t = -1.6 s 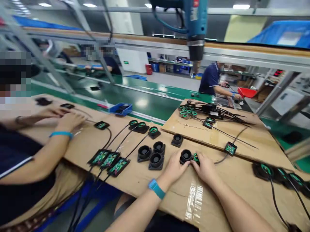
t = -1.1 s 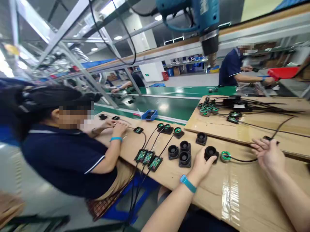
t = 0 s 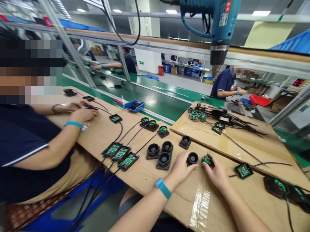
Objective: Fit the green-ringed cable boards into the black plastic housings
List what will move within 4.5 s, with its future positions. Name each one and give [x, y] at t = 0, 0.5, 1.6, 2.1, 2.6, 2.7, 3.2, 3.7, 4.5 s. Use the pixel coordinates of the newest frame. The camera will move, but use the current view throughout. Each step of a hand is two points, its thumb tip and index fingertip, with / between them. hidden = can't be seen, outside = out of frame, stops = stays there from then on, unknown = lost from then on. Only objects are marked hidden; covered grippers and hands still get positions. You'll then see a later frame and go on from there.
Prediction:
black plastic housing: [192, 159] [194, 164] hidden [198, 165] [198, 164] [201, 165] [239, 174] [260, 176] [260, 176]
green-ringed cable board: [208, 160] [199, 162] hidden [202, 162] [199, 161] [203, 164] [241, 172] [263, 174] [263, 174]
black plastic housing: [185, 142] [185, 142] [185, 142] [185, 142] [185, 142] [185, 142] [185, 142] [187, 139] [193, 157]
left hand: [198, 164]/[195, 152] [193, 168]/[197, 155] [201, 175]/[193, 149] [196, 171]/[194, 151] [202, 171]/[200, 155] [203, 168]/[201, 157] [241, 180]/[245, 170] [196, 149]/[196, 139] [197, 161]/[194, 149]
right hand: [207, 161]/[208, 153] [197, 167]/[199, 156] unknown

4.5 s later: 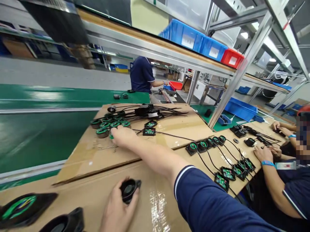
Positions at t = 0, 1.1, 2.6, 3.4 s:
black plastic housing: [129, 189] [125, 202] [127, 200] [137, 205]
green-ringed cable board: hidden hidden [168, 114] [143, 198]
green-ringed cable board: [113, 134] [109, 149] [108, 153] [108, 153]
left hand: [134, 192]/[124, 180] [132, 201]/[122, 193] [134, 202]/[125, 193] [137, 208]/[134, 191]
right hand: [110, 139]/[112, 134] [106, 151]/[112, 146] [163, 126]/[171, 110] [141, 209]/[137, 192]

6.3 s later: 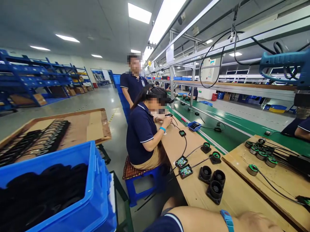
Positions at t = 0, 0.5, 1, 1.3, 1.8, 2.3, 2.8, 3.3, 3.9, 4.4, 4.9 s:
black plastic housing: [215, 191] [215, 191] [213, 192] [236, 206] [235, 203] [237, 204] [237, 208] [235, 206] [239, 213] [243, 209] [238, 211]
green-ringed cable board: [253, 169] [253, 169] [253, 169] [251, 168] [266, 217] [274, 221] [251, 217] [239, 207] [241, 210] [246, 207] [240, 209]

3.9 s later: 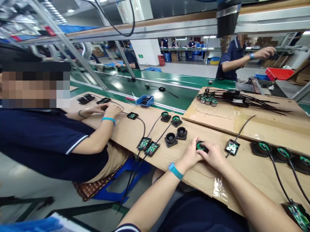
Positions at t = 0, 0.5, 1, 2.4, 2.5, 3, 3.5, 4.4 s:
black plastic housing: [200, 148] [202, 145] [199, 148] [99, 79] [77, 69] [144, 104] [157, 112] [156, 114]
green-ringed cable board: [201, 146] [203, 142] [200, 146] [102, 80] [79, 68] [143, 103] [157, 111] [156, 112]
green-ringed cable board: hidden hidden hidden hidden hidden hidden [214, 101] [207, 146]
left hand: [206, 158]/[198, 137] [188, 146]/[188, 134] [190, 144]/[191, 137] [115, 93]/[99, 74] [102, 87]/[83, 67] [146, 106]/[141, 103] [154, 114]/[155, 112] [141, 135]/[140, 129]
right hand: [198, 150]/[197, 145] [200, 144]/[200, 141] [199, 150]/[199, 144] [63, 149]/[107, 143] [62, 148]/[96, 140] [204, 140]/[203, 139] [211, 106]/[215, 103] [204, 150]/[207, 146]

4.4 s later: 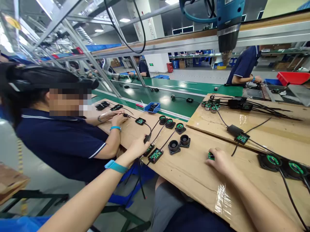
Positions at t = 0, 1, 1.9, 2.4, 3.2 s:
black plastic housing: [185, 140] [195, 143] [202, 148] [203, 152] [202, 156]
green-ringed cable board: [211, 155] [218, 146] stops
green-ringed cable board: hidden hidden [220, 105] outside [220, 160]
left hand: [147, 141]/[147, 135] [197, 147]/[197, 144] [206, 153]/[201, 140] [207, 157]/[202, 147] [205, 160]/[202, 150]
right hand: [208, 159]/[211, 155] [215, 150]/[219, 147] [214, 104]/[218, 102] outside [217, 163]/[218, 154]

